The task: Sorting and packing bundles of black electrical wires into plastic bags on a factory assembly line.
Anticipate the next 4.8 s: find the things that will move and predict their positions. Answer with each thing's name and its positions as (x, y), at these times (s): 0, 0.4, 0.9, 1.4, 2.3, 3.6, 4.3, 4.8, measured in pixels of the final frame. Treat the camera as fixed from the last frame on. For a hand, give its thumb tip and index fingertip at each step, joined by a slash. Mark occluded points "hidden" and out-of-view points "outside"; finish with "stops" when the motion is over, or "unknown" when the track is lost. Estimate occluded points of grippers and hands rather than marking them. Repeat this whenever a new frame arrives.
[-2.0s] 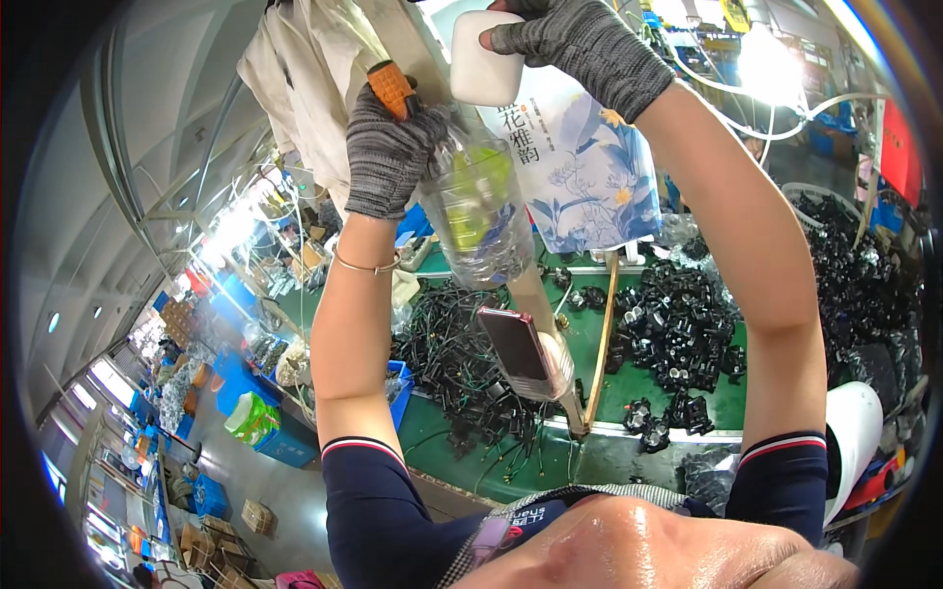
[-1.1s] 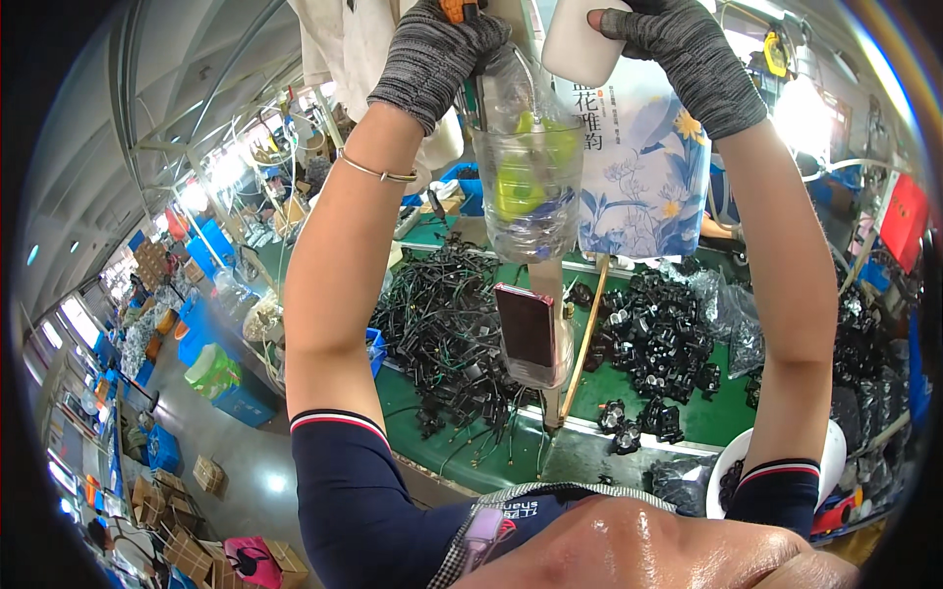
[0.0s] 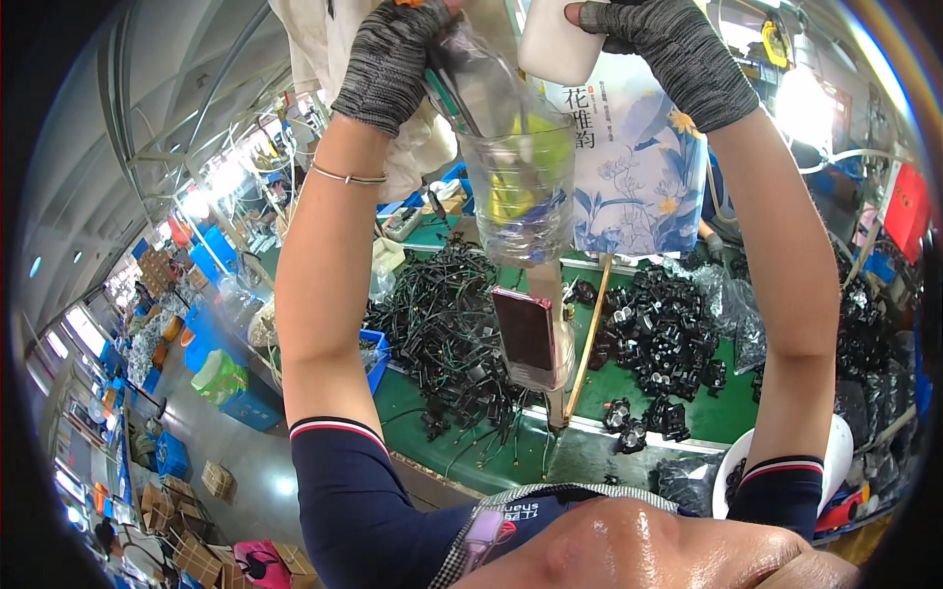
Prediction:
white rounded case: (561, 40) (572, 39) (561, 45) (561, 42) (581, 32) (606, 44) (602, 43) (568, 45)
orange-handled screwdriver: (411, 6) (385, 5) (435, 48) (455, 46) (424, 7) (513, 54) outside (441, 1)
green-capped pen: (443, 94) (456, 94) (469, 95) (498, 74) (470, 25) hidden (446, 30) (458, 28)
clear bag with cable: (483, 81) (500, 102) (500, 102) (500, 102) (464, 60) (515, 61) (488, 64) (509, 88)
left hand: outside outside/(417, 6) (445, 57)/(463, 40) (497, 113)/(490, 52) (471, 7)/(451, 9) outside (448, 7)/(434, 18) (499, 56)/(469, 44)
right hand: (572, 7)/outside (587, 6)/outside (573, 10)/outside (569, 8)/outside (585, 8)/outside (617, 22)/(615, 5) (611, 13)/outside outside

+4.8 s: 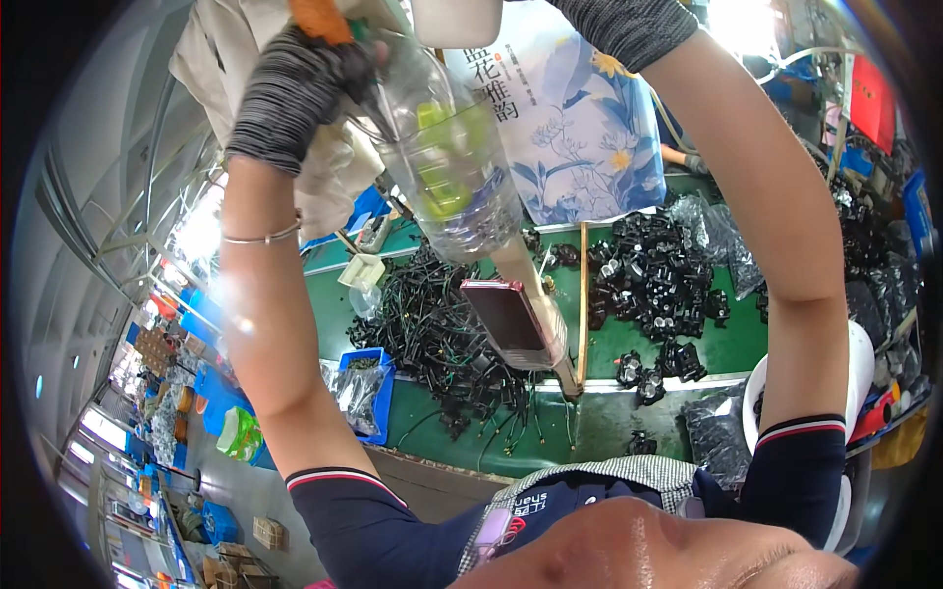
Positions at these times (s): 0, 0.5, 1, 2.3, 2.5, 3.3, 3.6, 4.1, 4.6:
white rounded case: (457, 21) (419, 111) hidden hidden hidden hidden hidden hidden hidden
orange-handled screwdriver: (320, 19) (337, 62) (346, 83) (346, 83) (346, 83) hidden hidden hidden hidden
green-capped pen: (359, 35) (391, 50) hidden hidden (235, 154) hidden hidden hidden hidden
black plastic housing: hidden hidden hidden (602, 433) (613, 430) (679, 396) (661, 391) stops
left hand: (395, 54)/(364, 51) (370, 86)/(339, 71) (502, 428)/(499, 420) (602, 438)/(607, 425) (615, 428)/(617, 426) (673, 399)/(673, 400) (655, 397)/(659, 395) (641, 385)/(647, 383) (641, 392)/(660, 388)
right hand: outside (420, 107)/(412, 66) (666, 297)/(672, 280) (747, 435)/(752, 437) (757, 431)/(762, 435) (691, 418)/(695, 415) (677, 409)/(681, 403) (670, 404)/(673, 396) (654, 404)/(660, 402)

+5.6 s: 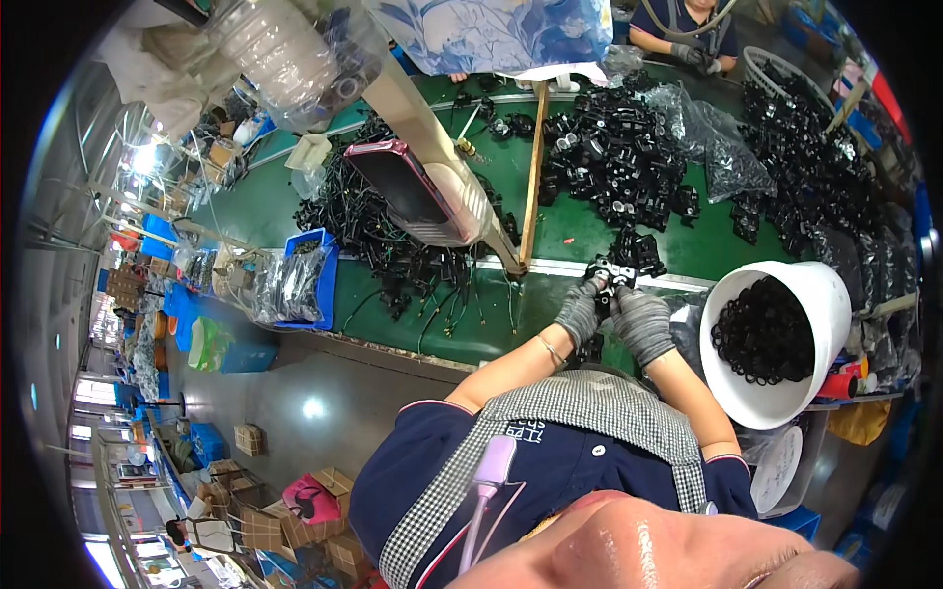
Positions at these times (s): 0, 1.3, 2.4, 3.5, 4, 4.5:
black plastic housing: (610, 278) (649, 284) (638, 295) (578, 220) (523, 144) (523, 144)
left hand: (602, 279)/(606, 275) (619, 294)/(628, 275) (603, 288)/(614, 285) (558, 222)/(562, 219) (604, 306)/(608, 302) (580, 354)/(597, 339)
right hand: (616, 303)/(622, 299) (654, 332)/(655, 323) (617, 325)/(627, 296) (620, 330)/(628, 294) (682, 345)/(687, 334) (716, 347)/(721, 344)

